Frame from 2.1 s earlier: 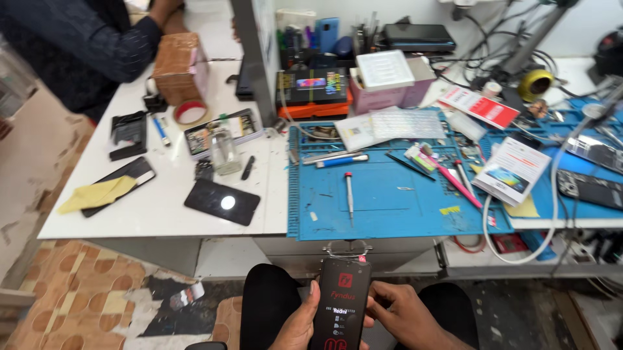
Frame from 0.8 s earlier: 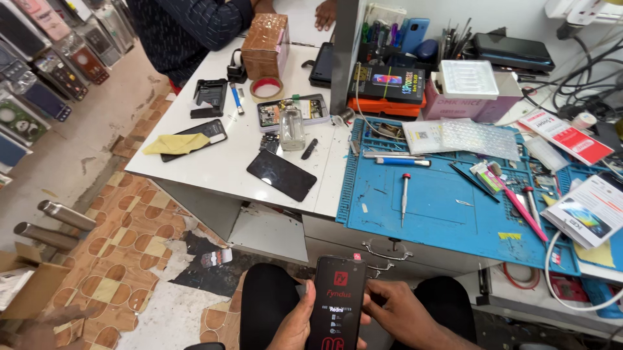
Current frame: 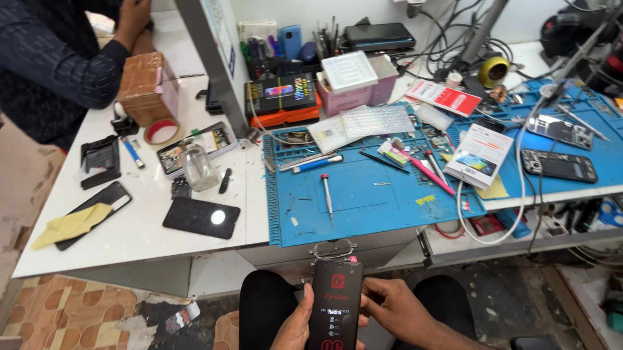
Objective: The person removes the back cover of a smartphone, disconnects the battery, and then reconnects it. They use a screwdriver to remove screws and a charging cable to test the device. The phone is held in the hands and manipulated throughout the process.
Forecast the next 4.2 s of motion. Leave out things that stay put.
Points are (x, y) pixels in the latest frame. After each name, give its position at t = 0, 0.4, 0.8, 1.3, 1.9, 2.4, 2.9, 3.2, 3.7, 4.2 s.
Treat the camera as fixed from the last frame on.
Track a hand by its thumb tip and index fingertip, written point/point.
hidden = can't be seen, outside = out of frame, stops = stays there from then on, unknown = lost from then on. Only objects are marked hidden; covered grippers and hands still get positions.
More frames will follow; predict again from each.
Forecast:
black smartphone with red-printed screen film: (335, 311) (327, 315) (301, 326) (306, 325) (340, 313) (327, 321) (304, 328) (304, 327) (323, 321) (335, 321)
left hand: (303, 284)/(348, 284) (295, 290)/(337, 284) (260, 310)/(311, 298) (265, 310)/(313, 295) (309, 286)/(353, 284) (294, 297)/(338, 292) (265, 317)/(306, 297) (265, 314)/(308, 295) (284, 297)/(334, 293) (305, 287)/(354, 290)
right hand: (356, 297)/(359, 304) (348, 299)/(351, 306) (321, 306)/(330, 313) (320, 305)/(314, 307) (357, 298)/(354, 301) (343, 305)/(339, 304) (315, 312)/(311, 309) (316, 312)/(313, 310) (339, 303)/(335, 297) (362, 304)/(361, 307)

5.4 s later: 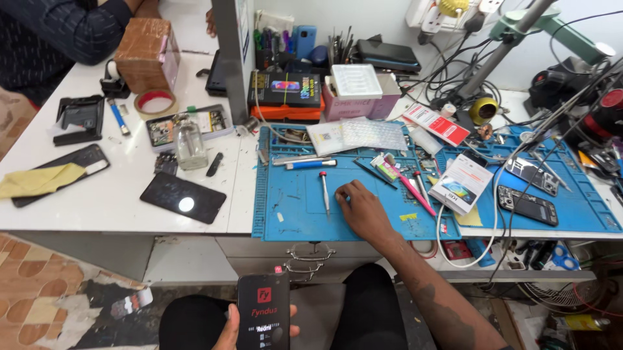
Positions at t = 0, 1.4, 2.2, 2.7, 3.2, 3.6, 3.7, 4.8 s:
black smartphone with red-printed screen film: (264, 321) (268, 318) (296, 299) (298, 301) (286, 303) (288, 308) (290, 306) (283, 320)
silver screwdriver with red cap: (325, 192) (325, 192) (313, 193) (322, 193) (340, 182) (358, 192) (359, 204) (400, 207)
left hand: (229, 300)/(275, 282) (233, 302)/(274, 282) (263, 273)/(306, 266) (265, 271)/(311, 261) (250, 280)/(295, 269) (252, 288)/(294, 277) (255, 287)/(297, 278) (259, 314)/(292, 295)
right hand: (339, 196)/(340, 193) (355, 193)/(347, 187) (312, 181)/(319, 178) (320, 187)/(326, 181) (341, 169)/(343, 159) (355, 191)/(358, 189) (353, 201)/(355, 199) (399, 208)/(391, 205)

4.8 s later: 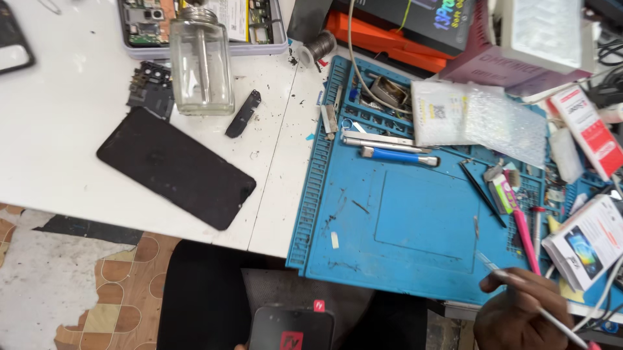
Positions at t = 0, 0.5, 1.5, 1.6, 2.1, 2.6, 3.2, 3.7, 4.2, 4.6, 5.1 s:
black smartphone with red-printed screen film: (291, 332) (285, 337) outside outside (296, 347) outside outside outside outside outside outside
silver screwdriver with red cap: (540, 309) (495, 282) (492, 225) (480, 208) (499, 222) (529, 298) (512, 311) (468, 290) (487, 304) (528, 302) (518, 324)
left hand: (264, 319)/(306, 298) (250, 322)/(293, 302) (239, 329)/(304, 313) (231, 334)/(302, 310) (255, 316)/(342, 293) (331, 324)/(397, 308) (318, 334)/(364, 321) (268, 339)/(325, 314) outside/(342, 349) outside outside
right hand: (519, 286)/(503, 270) (457, 263)/(450, 257) (460, 225)/(467, 214) (454, 216)/(455, 205) (485, 218)/(494, 186) (534, 279)/(512, 261) (510, 289)/(494, 268) (470, 251)/(448, 241) (460, 270)/(452, 252) (501, 268)/(498, 259) (485, 286)/(479, 265)

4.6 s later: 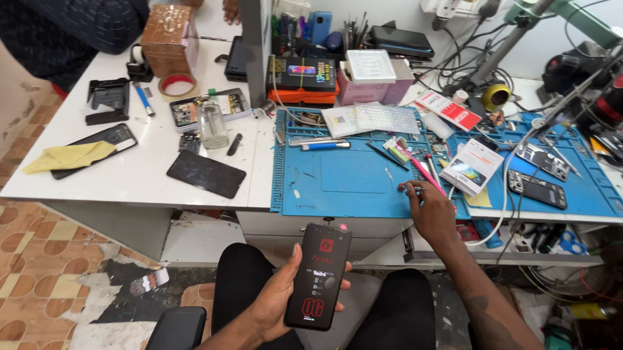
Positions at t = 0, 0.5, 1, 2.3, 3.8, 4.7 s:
black smartphone with red-printed screen film: (318, 277) (321, 278) (297, 287) (350, 334) (338, 332) (341, 333)
silver screwdriver with red cap: (414, 190) (401, 195) (362, 180) stops
left hand: (293, 245)/(339, 252) (296, 245)/(340, 253) (267, 262)/(308, 254) outside/(339, 339) outside outside
right hand: (407, 188)/(407, 186) (396, 197)/(391, 188) (347, 205)/(354, 172) (347, 315)/(350, 298) (349, 309)/(345, 297) (353, 317)/(349, 301)

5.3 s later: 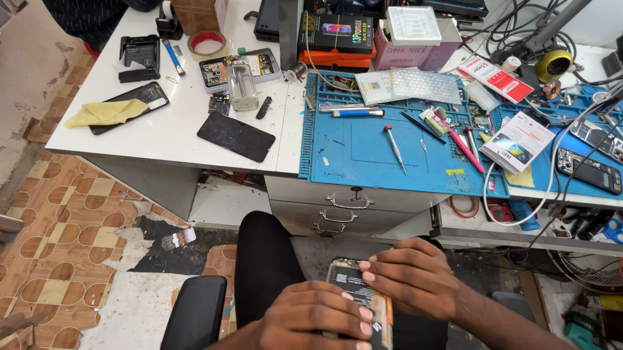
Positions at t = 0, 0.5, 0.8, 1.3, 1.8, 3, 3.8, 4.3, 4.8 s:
black smartphone with red-printed screen film: (360, 301) (313, 246) (313, 241) (320, 246) (329, 258) (315, 268) (332, 258) (331, 259) (307, 264)
left hand: (351, 349)/(360, 346) (300, 225)/(306, 221) (302, 217)/(309, 214) (314, 218)/(318, 217) (324, 231)/(328, 230) (310, 241)/(316, 237) (331, 230)/(332, 233) (329, 231)/(331, 233) (300, 236)/(304, 237)
right hand: (372, 280)/(368, 272) (333, 269)/(343, 268) (330, 264)/(338, 268) (362, 220)/(350, 233) (367, 255)/(357, 261) (403, 167)/(412, 166) (423, 179)/(428, 178) (421, 180)/(428, 178) (402, 156)/(408, 155)

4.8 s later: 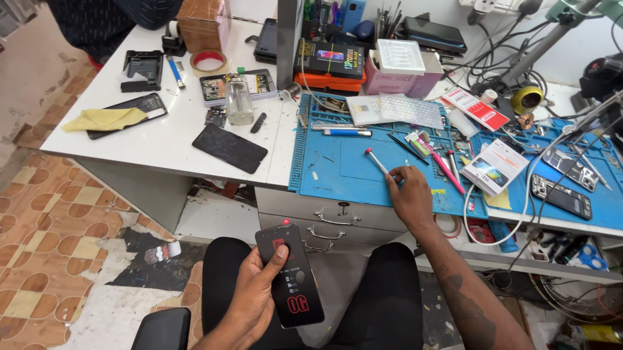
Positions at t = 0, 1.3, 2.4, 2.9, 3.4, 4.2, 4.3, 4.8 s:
black smartphone with red-printed screen film: (289, 276) (318, 268) (294, 284) (287, 268) (287, 265) (291, 235) (322, 220) (359, 220)
silver screwdriver with red cap: (381, 165) (433, 193) (383, 179) stops
dark braided charging cable: (545, 197) (545, 197) (545, 197) (545, 197) (545, 197) (556, 226) (534, 230) (554, 254)
left hand: (283, 247)/(287, 249) (321, 240)/(320, 244) (286, 255)/(293, 254) (283, 243)/(286, 246) (280, 243)/(284, 241) (278, 208)/(287, 203) (307, 194)/(312, 187) (332, 182)/(351, 186)
right hand: (386, 176)/(392, 176) (440, 193)/(443, 190) (324, 270)/(318, 270) (316, 269)/(312, 270) (304, 288)/(309, 292) (545, 227)/(565, 230) (515, 231)/(535, 230) (513, 324)/(497, 312)

